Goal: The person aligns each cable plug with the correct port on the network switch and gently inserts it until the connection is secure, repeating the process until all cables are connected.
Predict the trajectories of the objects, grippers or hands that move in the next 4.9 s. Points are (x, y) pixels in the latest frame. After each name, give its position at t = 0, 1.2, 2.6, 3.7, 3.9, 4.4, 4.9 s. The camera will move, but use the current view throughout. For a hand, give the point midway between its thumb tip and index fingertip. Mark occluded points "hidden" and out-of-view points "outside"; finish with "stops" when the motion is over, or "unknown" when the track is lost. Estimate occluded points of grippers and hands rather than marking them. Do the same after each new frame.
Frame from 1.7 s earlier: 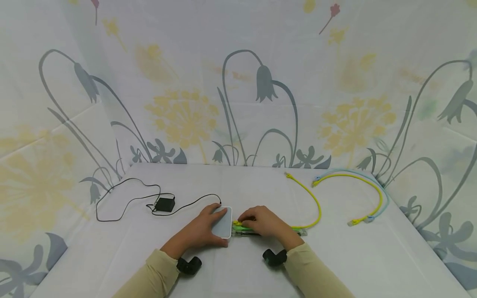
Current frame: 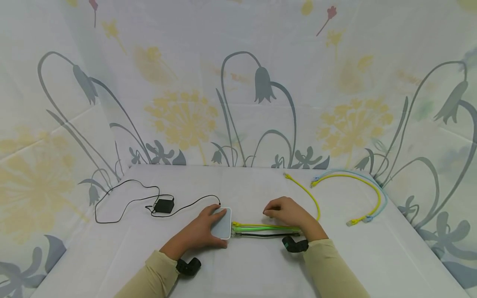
right hand: (266, 213) (294, 204) (328, 204) (351, 216) (350, 216) (352, 218) (348, 217)

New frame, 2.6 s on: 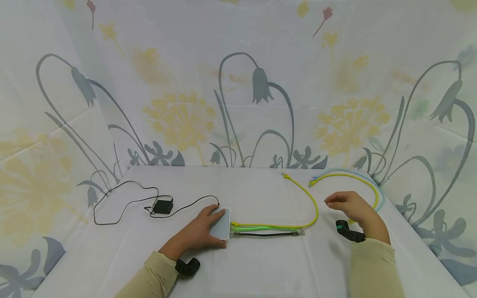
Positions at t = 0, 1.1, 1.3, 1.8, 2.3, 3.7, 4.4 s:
yellow ethernet cable: (368, 183) (368, 183) (368, 183) (368, 183) (368, 184) (363, 190) (361, 193)
right hand: (326, 203) (349, 215) (348, 215) (350, 217) (346, 216) (321, 201) (311, 200)

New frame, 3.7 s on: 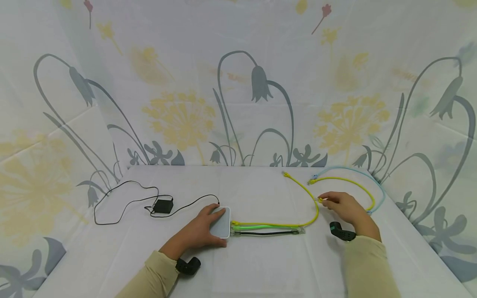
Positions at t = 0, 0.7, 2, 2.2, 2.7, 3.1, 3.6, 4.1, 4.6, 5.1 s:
yellow ethernet cable: (363, 188) (361, 191) (355, 197) (354, 198) (350, 199) (347, 201) (343, 203) (341, 205) (338, 206) (333, 208)
right hand: (321, 200) (312, 199) (292, 201) (288, 202) (280, 206) (275, 208) (268, 211) (263, 212) (259, 213) (254, 213)

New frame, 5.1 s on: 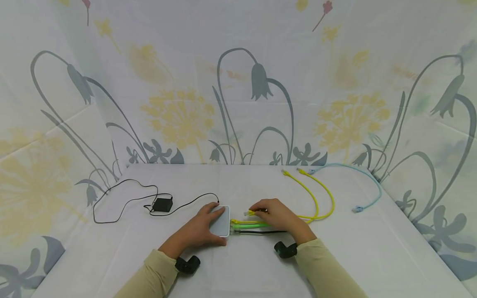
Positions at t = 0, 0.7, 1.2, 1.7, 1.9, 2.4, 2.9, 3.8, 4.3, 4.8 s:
yellow ethernet cable: (332, 207) (328, 208) (325, 209) (323, 209) stops
right hand: (253, 212) (249, 212) (245, 214) (242, 215) (241, 215) stops

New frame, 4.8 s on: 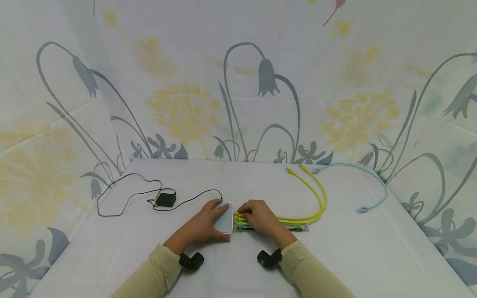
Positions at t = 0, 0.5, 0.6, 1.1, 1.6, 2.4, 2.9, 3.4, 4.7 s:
right hand: (241, 212) (240, 212) (240, 212) (241, 213) (241, 213) (244, 214) (251, 214) (258, 210) (286, 197)

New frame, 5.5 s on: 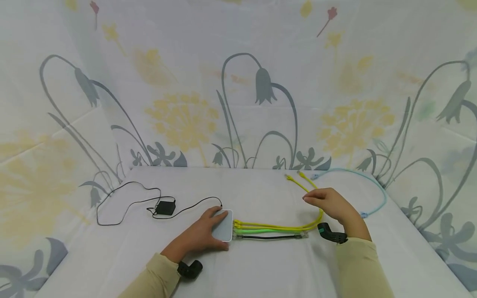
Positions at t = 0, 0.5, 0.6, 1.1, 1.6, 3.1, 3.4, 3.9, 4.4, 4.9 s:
right hand: (305, 197) (317, 197) (319, 197) (331, 196) (342, 194) (363, 207) (364, 208) (368, 214) (359, 211) (352, 209)

